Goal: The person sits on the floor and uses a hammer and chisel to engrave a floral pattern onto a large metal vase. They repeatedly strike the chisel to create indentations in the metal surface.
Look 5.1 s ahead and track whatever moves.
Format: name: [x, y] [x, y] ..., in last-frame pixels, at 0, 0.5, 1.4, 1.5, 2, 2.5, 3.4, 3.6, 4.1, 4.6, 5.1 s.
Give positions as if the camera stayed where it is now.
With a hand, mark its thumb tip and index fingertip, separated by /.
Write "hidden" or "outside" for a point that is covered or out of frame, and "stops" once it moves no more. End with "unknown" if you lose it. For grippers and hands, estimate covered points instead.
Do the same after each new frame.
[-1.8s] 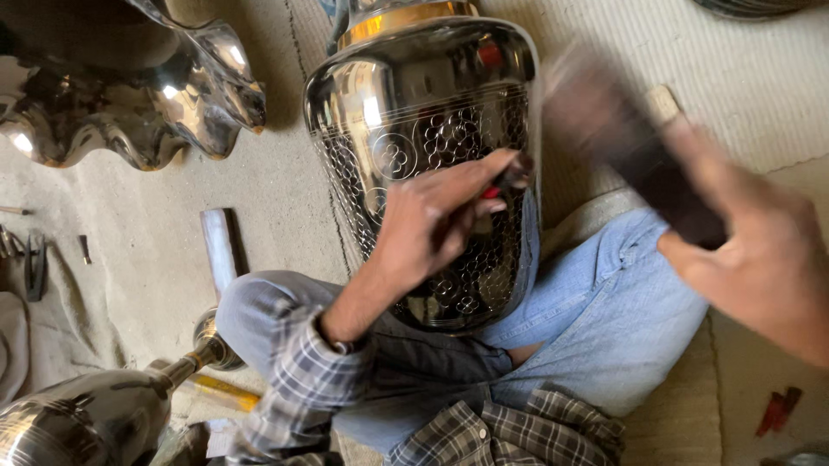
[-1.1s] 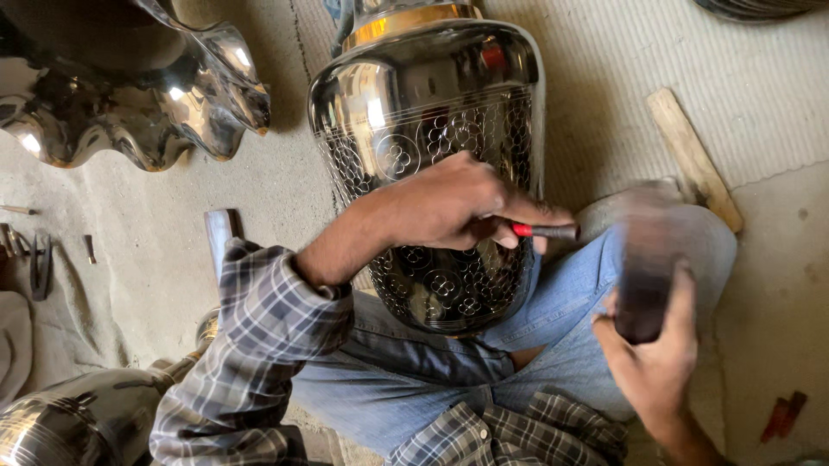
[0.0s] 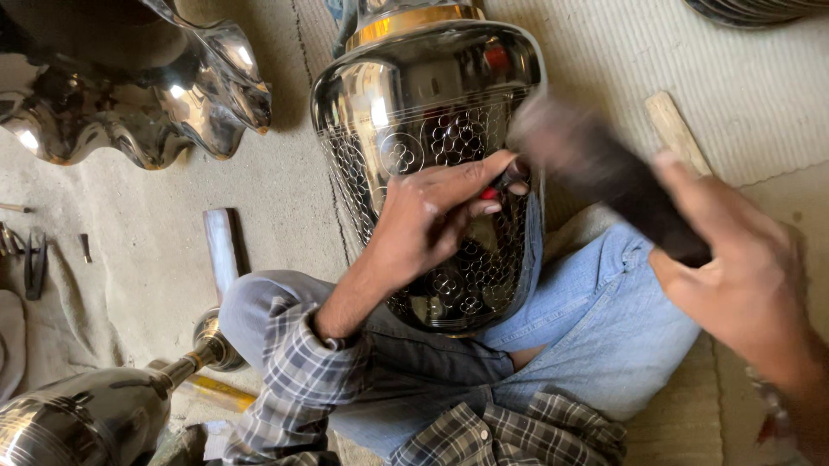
dark wooden mallet stick: [611, 179] [580, 121] [600, 172] [630, 146] [630, 237] [662, 291] [599, 171] [668, 125] [539, 162] [511, 189] [589, 178]
small metal chisel with red band: [503, 183] [465, 179] [470, 196] [490, 190] [534, 225] [540, 257] [488, 191] [478, 189] [455, 200] [474, 203] [492, 206]
left hand: [474, 202]/[506, 158] [463, 199]/[452, 162] [478, 201]/[473, 168] [479, 204]/[487, 174] [487, 226]/[545, 211] [505, 262]/[561, 257] [476, 208]/[487, 168] [471, 210]/[478, 171] [464, 208]/[448, 167] [449, 229]/[427, 218] [476, 221]/[492, 181]
right hand: [672, 253]/[683, 173] [661, 193]/[628, 97] [696, 214]/[635, 140] [686, 226]/[668, 130] [630, 297]/[685, 227] [595, 324]/[656, 295] [664, 249]/[651, 165] [657, 229]/[651, 130] [663, 198]/[572, 126] [666, 191]/[526, 164] [670, 224]/[642, 138]

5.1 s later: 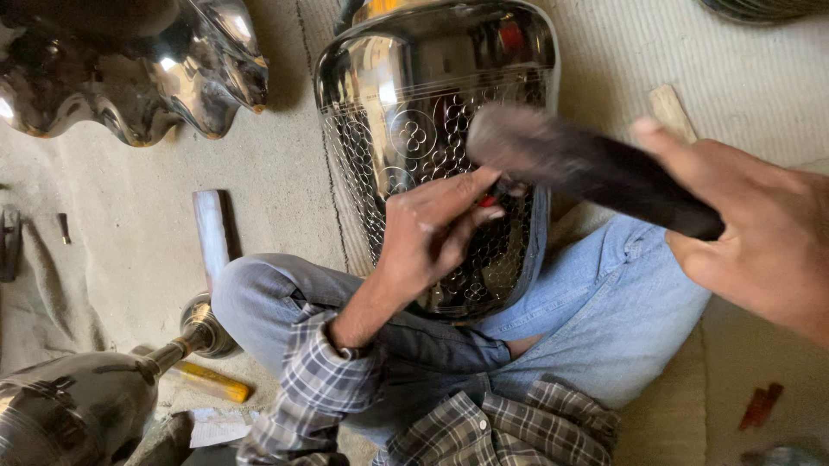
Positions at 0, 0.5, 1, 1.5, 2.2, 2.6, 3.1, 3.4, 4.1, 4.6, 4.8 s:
dark wooden mallet stick: [593, 168] [700, 179] [634, 294] [730, 368] [694, 331] [590, 288] [666, 256] [610, 193] [609, 162] [604, 242] [617, 265]
small metal chisel with red band: [496, 193] [532, 212] [541, 257] [550, 183] [538, 246] [533, 247] [460, 179] [436, 193] [485, 195] [519, 222] [532, 237]
left hand: [478, 209]/[497, 168] [482, 220]/[537, 196] [501, 260]/[560, 255] [509, 195]/[564, 165] [505, 258]/[556, 247] [505, 257]/[559, 247] [468, 198]/[465, 154] [454, 209]/[429, 170] [482, 210]/[485, 172] [487, 230]/[528, 208] [487, 240]/[548, 224]
right hand: [670, 216]/[649, 129] [642, 262]/[691, 202] [591, 327]/[667, 304] [633, 326]/[717, 336] [597, 336]/[704, 328] [581, 338]/[619, 318] [607, 296]/[685, 260] [653, 246]/[675, 199] [659, 242]/[655, 139] [628, 296]/[658, 246] [607, 305]/[671, 273]

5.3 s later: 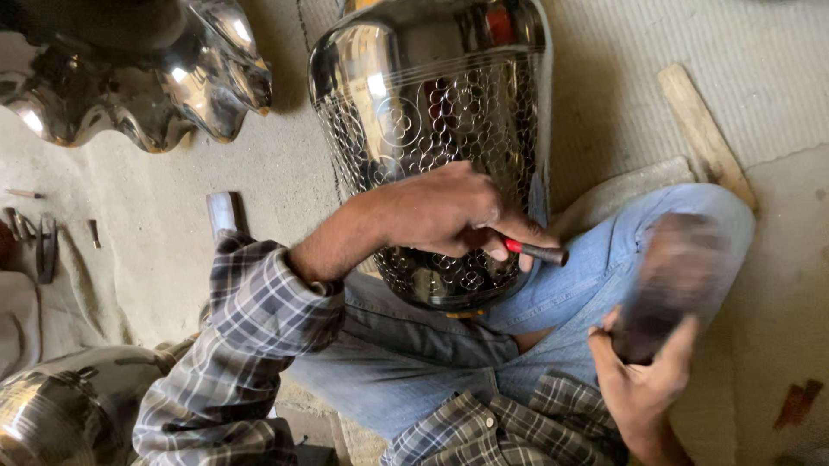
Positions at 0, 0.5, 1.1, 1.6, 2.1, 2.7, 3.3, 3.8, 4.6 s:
dark wooden mallet stick: [663, 290] [652, 283] [611, 270] [609, 243] [584, 186] [588, 170] [620, 244] [640, 276] [700, 201]
small metal chisel with red band: [532, 251] [544, 211] [540, 234] [517, 207] [424, 213] [478, 200] [531, 222] [546, 213] [518, 198]
left hand: [490, 249]/[551, 244] [499, 223]/[563, 205] [511, 239]/[565, 224] [492, 203]/[530, 186] [452, 221]/[423, 199] [473, 209]/[475, 185] [499, 232]/[539, 210] [511, 221]/[562, 199] [489, 210]/[529, 181]
right hand: [602, 327]/[697, 296] [615, 324]/[694, 290] [612, 324]/[649, 278] [608, 316]/[646, 246] [669, 237]/[667, 174] [677, 230]/[637, 150] [632, 303]/[653, 246] [610, 334]/[674, 276] [651, 279]/[748, 203]

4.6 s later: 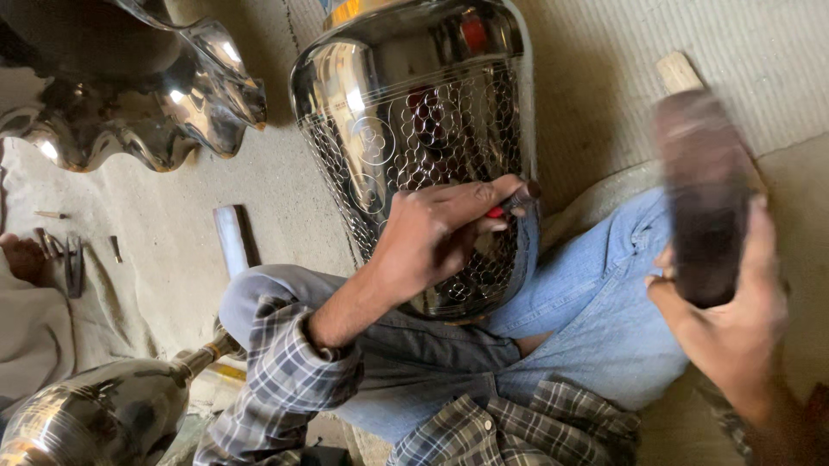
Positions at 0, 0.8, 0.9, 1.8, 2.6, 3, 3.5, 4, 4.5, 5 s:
dark wooden mallet stick: [705, 197] [590, 175] [605, 155] [759, 197] [662, 273] [671, 272] [616, 260] [659, 176] [591, 149] [545, 210]
small metal chisel with red band: [510, 203] [429, 211] [426, 218] [523, 212] [541, 234] [547, 222] [543, 216] [509, 181] [456, 202] [416, 200]
left hand: [483, 215]/[520, 186] [454, 220]/[430, 196] [455, 225]/[429, 206] [493, 231]/[528, 197] [503, 244]/[560, 222] [506, 239]/[563, 211] [499, 224]/[559, 200] [482, 200]/[505, 162] [458, 210]/[461, 178] [449, 231]/[440, 224]
right hand: [656, 279]/[755, 197] [672, 218]/[631, 149] [673, 215]/[683, 125] [663, 288]/[726, 216] [616, 331]/[671, 277] [608, 335]/[691, 272] [615, 321]/[661, 262] [658, 255]/[708, 158] [687, 221]/[664, 129] [684, 224]/[581, 183]

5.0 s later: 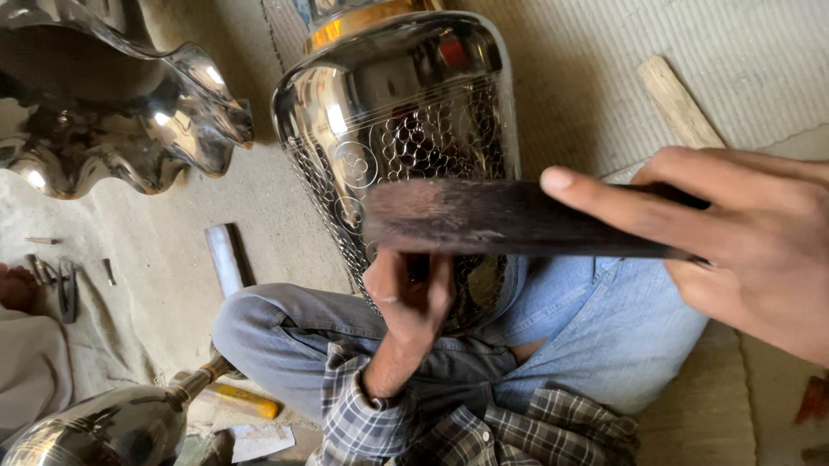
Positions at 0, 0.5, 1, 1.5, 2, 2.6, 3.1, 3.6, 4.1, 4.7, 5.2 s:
dark wooden mallet stick: [534, 219] [558, 214] [694, 265] [719, 348] [652, 303] [687, 322] [673, 242] [767, 151] [568, 174] [515, 194] [538, 145]
small metal chisel with red band: [406, 215] [369, 215] [516, 203] [525, 217] [531, 255] [533, 249] [523, 212] [472, 185] [449, 199] [428, 212] [412, 223]
left hand: [440, 242]/[430, 236] [409, 226]/[382, 206] [488, 208]/[526, 183] [482, 224]/[534, 204] [504, 268]/[552, 255] [502, 264]/[554, 249] [485, 214]/[528, 195] [468, 208]/[473, 159] [452, 205]/[446, 170] [433, 224]/[418, 204] [438, 232]/[408, 213]
right hand: [671, 228]/[567, 192] [680, 250]/[615, 185] [616, 319]/[657, 292] [644, 369]/[761, 320] [580, 351]/[632, 311] [589, 355]/[695, 330] [610, 311]/[686, 253] [679, 249]/[701, 263] [657, 220]/[606, 160] [632, 217]/[534, 168] [642, 212]/[600, 146]

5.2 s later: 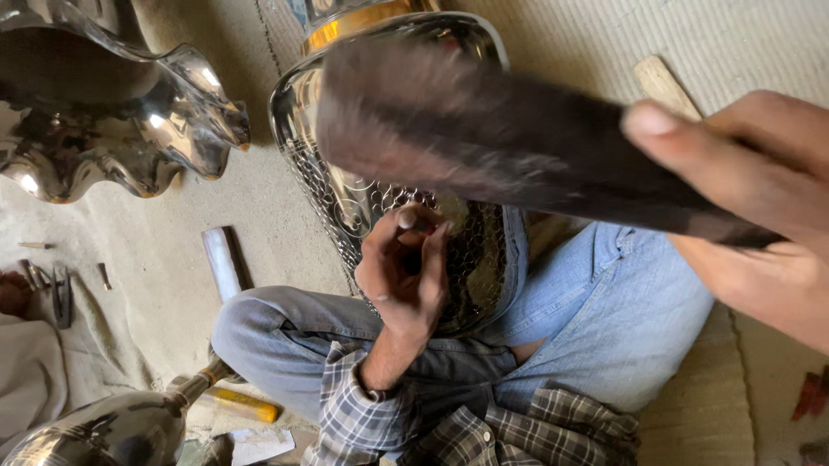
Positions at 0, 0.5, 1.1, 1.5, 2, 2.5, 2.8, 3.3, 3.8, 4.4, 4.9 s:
dark wooden mallet stick: [538, 145] [722, 223] [744, 317] [634, 260] [674, 247] [614, 222] [643, 141] [519, 185] [737, 212] [681, 272] [736, 335]
small metal chisel with red band: [411, 224] [422, 184] [496, 190] [525, 221] [524, 207] [511, 202] [476, 192] [424, 199] [372, 205] [507, 202] [521, 217]
left hand: [437, 233]/[407, 214] [438, 202]/[421, 160] [473, 208]/[500, 173] [484, 222]/[540, 208] [477, 211]/[536, 186] [461, 210]/[516, 185] [452, 203]/[473, 166] [432, 222]/[409, 204] [397, 213]/[361, 182] [482, 214]/[515, 181] [480, 223]/[534, 201]
right hand: [642, 212]/[600, 146] [637, 266]/[682, 238] [669, 291]/[721, 287] [611, 303]/[635, 273] [617, 309]/[709, 249] [629, 281]/[670, 220] [657, 227]/[698, 135] [676, 188]/[540, 157] [669, 250]/[724, 216] [607, 328]/[656, 294] [656, 318]/[816, 290]

